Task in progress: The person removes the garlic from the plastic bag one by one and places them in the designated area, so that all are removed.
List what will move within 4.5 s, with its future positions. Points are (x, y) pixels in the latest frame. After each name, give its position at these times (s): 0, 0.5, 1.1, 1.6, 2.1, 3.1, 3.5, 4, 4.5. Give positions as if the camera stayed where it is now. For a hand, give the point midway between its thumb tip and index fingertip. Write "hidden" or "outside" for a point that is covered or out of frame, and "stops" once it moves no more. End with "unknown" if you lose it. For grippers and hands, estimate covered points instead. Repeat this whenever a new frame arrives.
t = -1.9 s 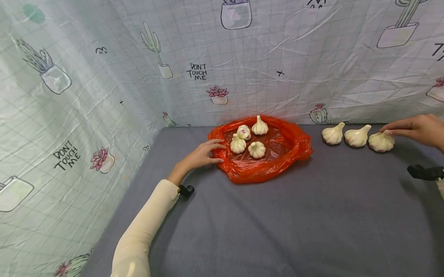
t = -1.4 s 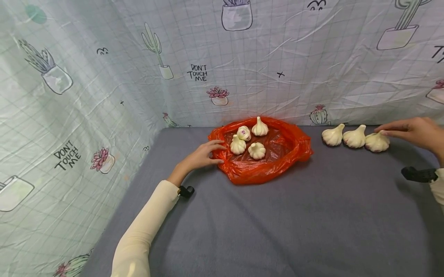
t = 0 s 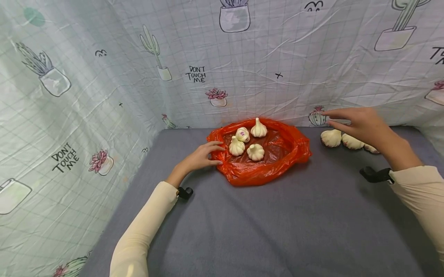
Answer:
white garlic bulb: (255, 152) (255, 152) (255, 152) (255, 152) (254, 152) (255, 152) (259, 148) (264, 145) (268, 146)
right hand: (325, 120) (303, 125) (281, 131) (260, 142) (251, 146) (251, 145) (256, 142) (261, 139) (265, 139)

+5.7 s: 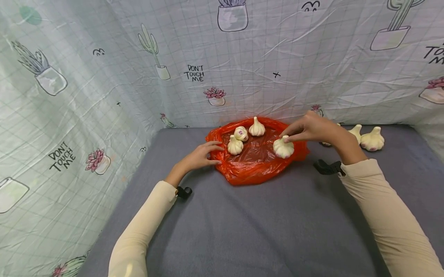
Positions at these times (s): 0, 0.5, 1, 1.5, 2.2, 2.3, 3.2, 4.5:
white garlic bulb: (283, 148) (302, 147) (316, 150) (321, 152) (327, 154) (327, 155) (329, 153) (331, 151)
right hand: (283, 141) (302, 141) (319, 144) (326, 146) (331, 148) (332, 148) (333, 148) (334, 145)

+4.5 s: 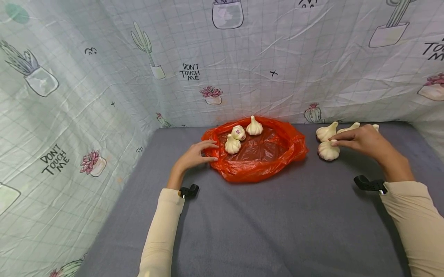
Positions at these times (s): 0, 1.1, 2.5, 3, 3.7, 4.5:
white garlic bulb: (254, 127) (254, 127) (254, 128) (254, 132) (254, 135) (259, 137)
right hand: (332, 144) (319, 133) (252, 119) (249, 124) (249, 130) (255, 132)

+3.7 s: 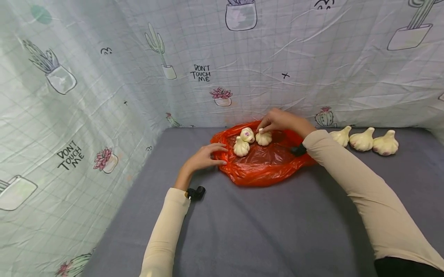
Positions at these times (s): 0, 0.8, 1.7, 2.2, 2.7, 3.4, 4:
white garlic bulb: (264, 138) (269, 140) (268, 145) (272, 148) (276, 149) (281, 151) (292, 152)
right hand: (259, 132) (264, 135) (265, 140) (270, 142) (274, 145) (279, 146) (293, 147)

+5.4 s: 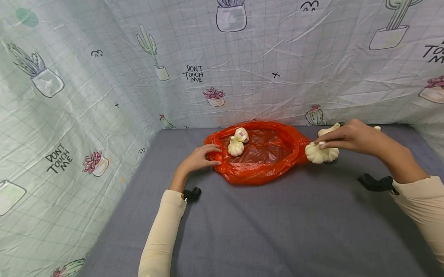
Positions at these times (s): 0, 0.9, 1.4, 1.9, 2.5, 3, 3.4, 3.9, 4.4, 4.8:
white garlic bulb: (317, 152) (344, 154) (354, 154) (358, 155) (355, 156) (351, 153) stops
right hand: (319, 147) (348, 146) (359, 147) (362, 148) (358, 148) (355, 146) (354, 146) (343, 140) (305, 138) (276, 136)

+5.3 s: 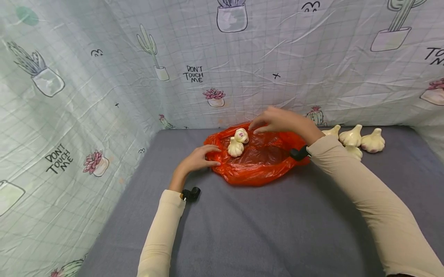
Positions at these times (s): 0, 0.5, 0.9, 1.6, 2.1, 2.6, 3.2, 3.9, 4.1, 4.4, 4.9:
white garlic bulb with purple marks: (241, 135) (241, 135) (241, 135) (258, 139) (265, 139) (271, 139) (256, 142) (253, 147) (253, 148) (254, 147) (260, 144)
right hand: (252, 133) (232, 129) (228, 132) (242, 139) (251, 141) (259, 143) (249, 138) (249, 143) (248, 144) (249, 142) (257, 140)

